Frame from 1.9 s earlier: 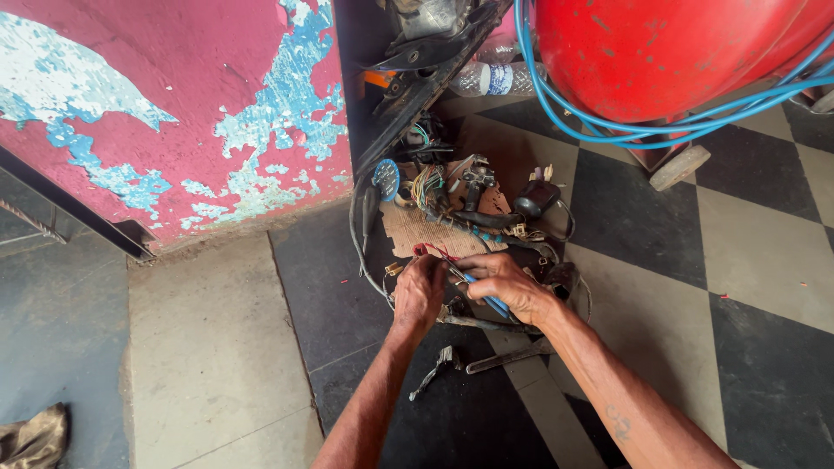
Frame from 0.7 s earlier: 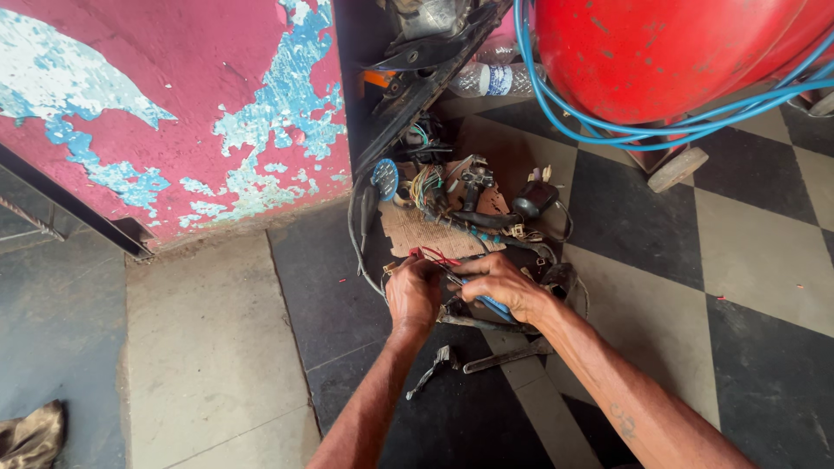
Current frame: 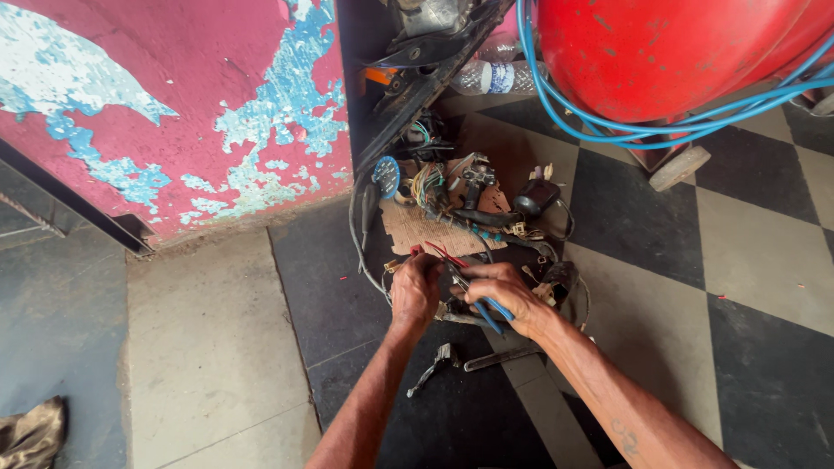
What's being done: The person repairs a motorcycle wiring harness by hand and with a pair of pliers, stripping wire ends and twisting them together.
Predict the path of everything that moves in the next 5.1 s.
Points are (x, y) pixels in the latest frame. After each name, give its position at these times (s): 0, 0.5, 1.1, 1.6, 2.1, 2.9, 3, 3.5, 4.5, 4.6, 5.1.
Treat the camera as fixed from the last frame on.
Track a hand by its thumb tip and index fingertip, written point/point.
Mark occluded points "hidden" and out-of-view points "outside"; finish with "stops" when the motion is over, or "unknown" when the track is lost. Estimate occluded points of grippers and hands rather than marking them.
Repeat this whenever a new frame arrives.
blue-handled wire stripping pliers: (474, 297) (476, 293) (467, 302) (510, 290) (542, 340) (495, 316) (498, 323) (541, 330) (536, 329) (534, 329) (533, 322)
motorcycle wiring harness: (502, 245) (503, 245) (504, 248) (528, 254) (516, 252) stops
left hand: (437, 264)/(437, 265) (438, 265)/(436, 268) (434, 265)/(436, 274) (443, 266)/(444, 274) (400, 245)/(382, 224) (497, 338)/(502, 350) (498, 347)/(503, 348) (544, 336)/(537, 324) (508, 273)/(502, 253) (500, 269)/(495, 253) (491, 268)/(488, 262)
right hand: (471, 297)/(454, 277) (465, 292)/(450, 276) (456, 299)/(446, 274) (503, 272)/(499, 273) (528, 317)/(510, 309) (497, 327)/(510, 293) (491, 345)/(495, 307) (543, 305)/(522, 313) (530, 309)/(517, 307) stops

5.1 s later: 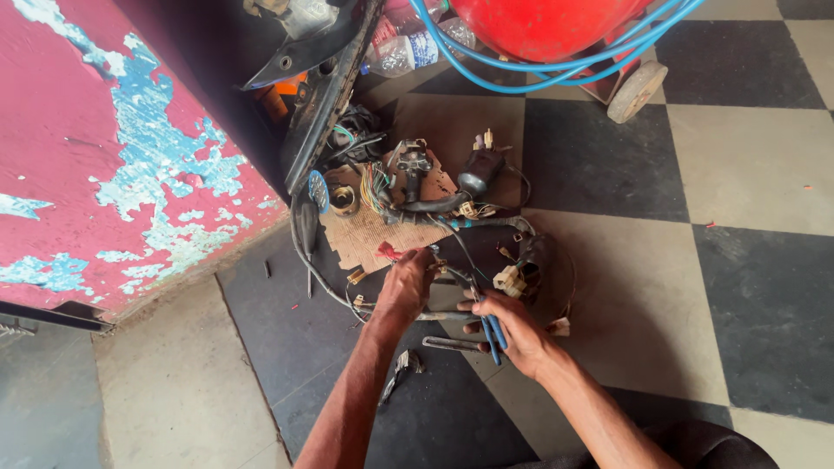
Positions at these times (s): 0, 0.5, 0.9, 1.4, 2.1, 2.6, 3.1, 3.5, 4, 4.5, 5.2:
small beige wire connector: (356, 275) (356, 275) (356, 275) (356, 275) (356, 275) (356, 275) (356, 275) (356, 275) (363, 255) (360, 275) (337, 268)
left hand: (436, 268)/(434, 261) (410, 286)/(408, 253) (374, 306)/(371, 295) (399, 316)/(394, 307) (406, 317)/(405, 314) (396, 265)/(394, 260) (354, 303)/(354, 289) (346, 292)/(340, 288) (363, 263)/(362, 256) (354, 278)/(358, 271) (337, 268)/(336, 262)

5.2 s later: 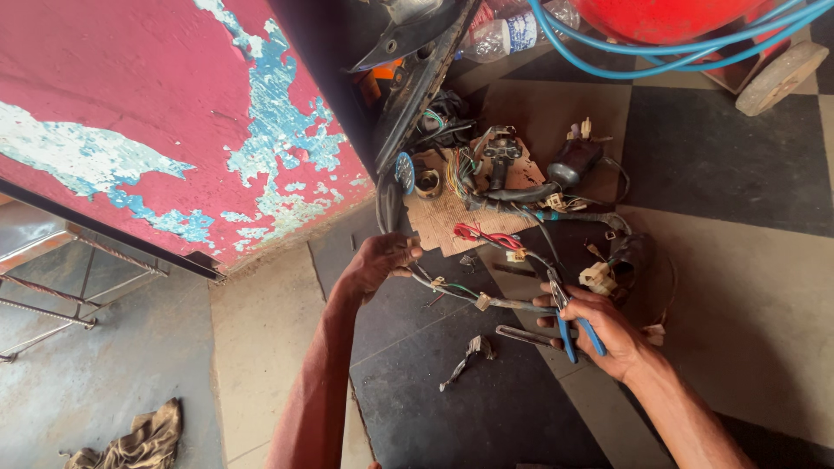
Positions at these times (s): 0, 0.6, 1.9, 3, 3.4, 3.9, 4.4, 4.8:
blue-handled wire stripping pliers: (568, 314) (568, 316) (566, 316) (559, 324) (513, 350) (501, 361) stops
small beige wire connector: (414, 249) (432, 245) (432, 252) (402, 268) (415, 254) (440, 258) (444, 255) (450, 256)
left hand: (416, 249)/(414, 242) (424, 241)/(421, 244) (438, 251)/(444, 250) (417, 272)/(413, 263) (429, 262)/(421, 266) (440, 269)/(438, 268) (442, 267)/(442, 262) (446, 269)/(444, 271)
right hand: (567, 314)/(544, 290) (567, 314)/(544, 290) (564, 315)/(541, 290) (546, 325)/(532, 296) (504, 364)/(510, 306) (449, 282)/(461, 264) (447, 266)/(442, 252) (450, 262)/(448, 258)

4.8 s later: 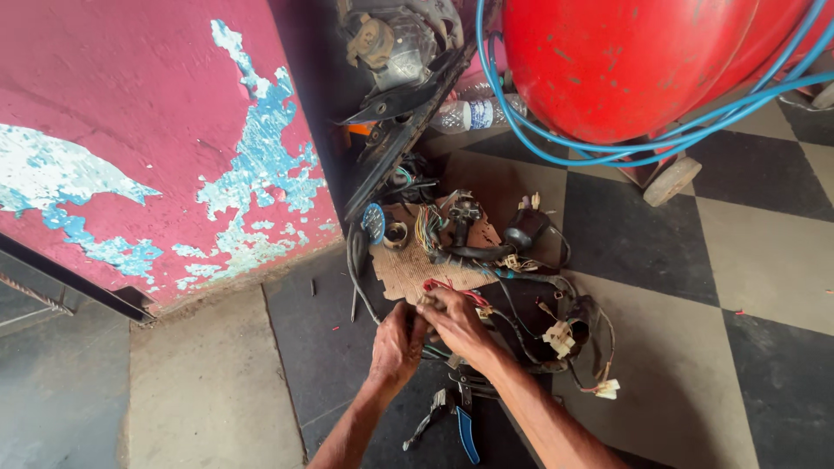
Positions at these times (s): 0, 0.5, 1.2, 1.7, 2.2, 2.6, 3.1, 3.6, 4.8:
small beige wire connector: (426, 301) (435, 299) (442, 298) (429, 302) (418, 298) (416, 303) (411, 312) (400, 314) (401, 311)
left hand: (420, 314)/(415, 316) (424, 315)/(423, 317) (428, 315)/(428, 321) (424, 315)/(423, 316) (411, 309)/(414, 310) (415, 309)/(408, 317) (410, 314)/(411, 319) (404, 320)/(407, 327) (405, 320)/(397, 312)
right hand: (422, 308)/(419, 304) (429, 303)/(430, 303) (428, 303)/(429, 302) (426, 308)/(422, 298) (423, 321)/(418, 309) (419, 323)/(411, 316) (419, 331)/(413, 322) (412, 332)/(407, 321) (412, 331)/(407, 325)

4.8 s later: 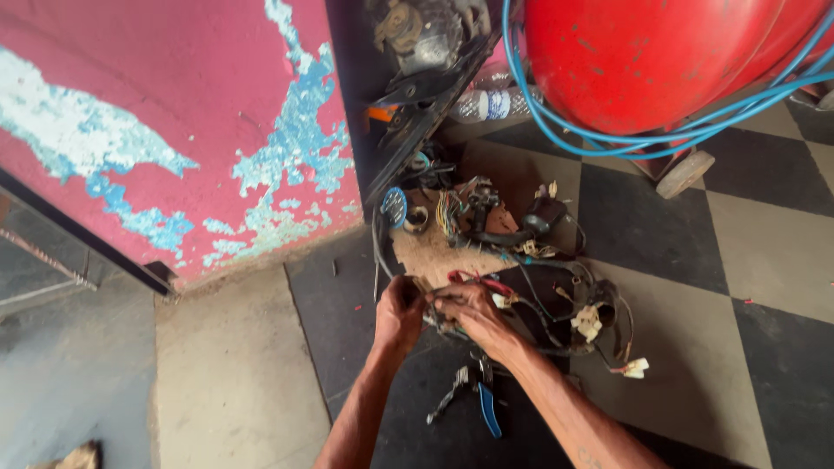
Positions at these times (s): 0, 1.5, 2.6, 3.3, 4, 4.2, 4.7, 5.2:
blue-handled wire stripping pliers: (487, 379) (487, 379) (487, 379) (487, 379) (487, 379) (487, 379) (495, 369) (494, 360)
motorcycle wiring harness: (520, 275) (522, 273) (515, 275) (516, 273) (517, 270) (521, 269) (524, 272) (525, 259)
small beige wire connector: (424, 287) (445, 281) (451, 281) (453, 288) (453, 284) (450, 282) (434, 284) (438, 271)
left hand: (428, 295)/(419, 288) (448, 294)/(443, 292) (439, 294)/(439, 294) (445, 302)/(443, 300) (443, 299)/(442, 297) (440, 297)/(440, 295) (455, 314)/(446, 291) (496, 341)/(488, 331)
right hand: (434, 306)/(429, 301) (451, 291)/(446, 289) (449, 298)/(449, 301) (452, 300)/(450, 281) (449, 298)/(451, 279) (458, 307)/(463, 283) (509, 367)/(513, 338) (529, 390)/(533, 356)

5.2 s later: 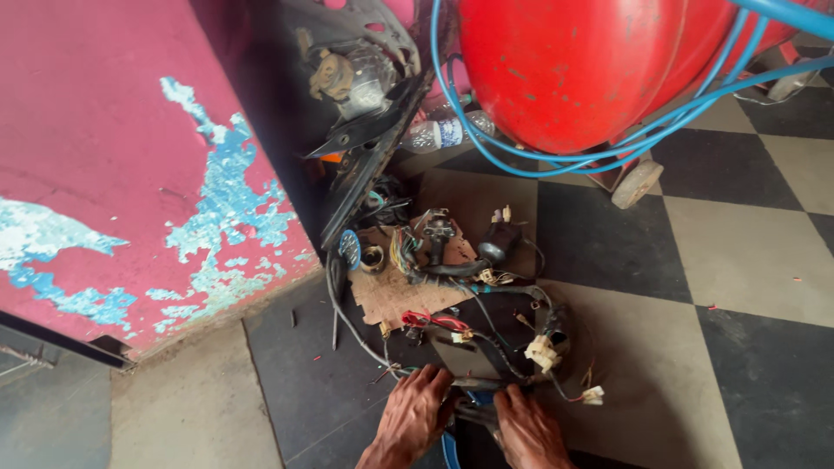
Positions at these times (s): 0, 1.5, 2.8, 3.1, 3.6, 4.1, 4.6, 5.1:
slim metal utility knife: (478, 417) (497, 398) (577, 325) (576, 325) (581, 322) (575, 317) (579, 318) hidden
left hand: (453, 395)/(444, 383) (408, 403)/(402, 367) (410, 385)/(414, 361) (411, 310)/(413, 290) (413, 300)/(423, 271) (403, 283)/(401, 278) (405, 275)/(395, 269) (440, 297)/(411, 283)
right hand: (500, 439)/(502, 399) (510, 410)/(509, 400) (583, 349)/(578, 325) (579, 347)/(578, 327) (572, 346)/(578, 328) (566, 344)/(571, 327) (566, 342)/(571, 324) (540, 312)/(544, 293)

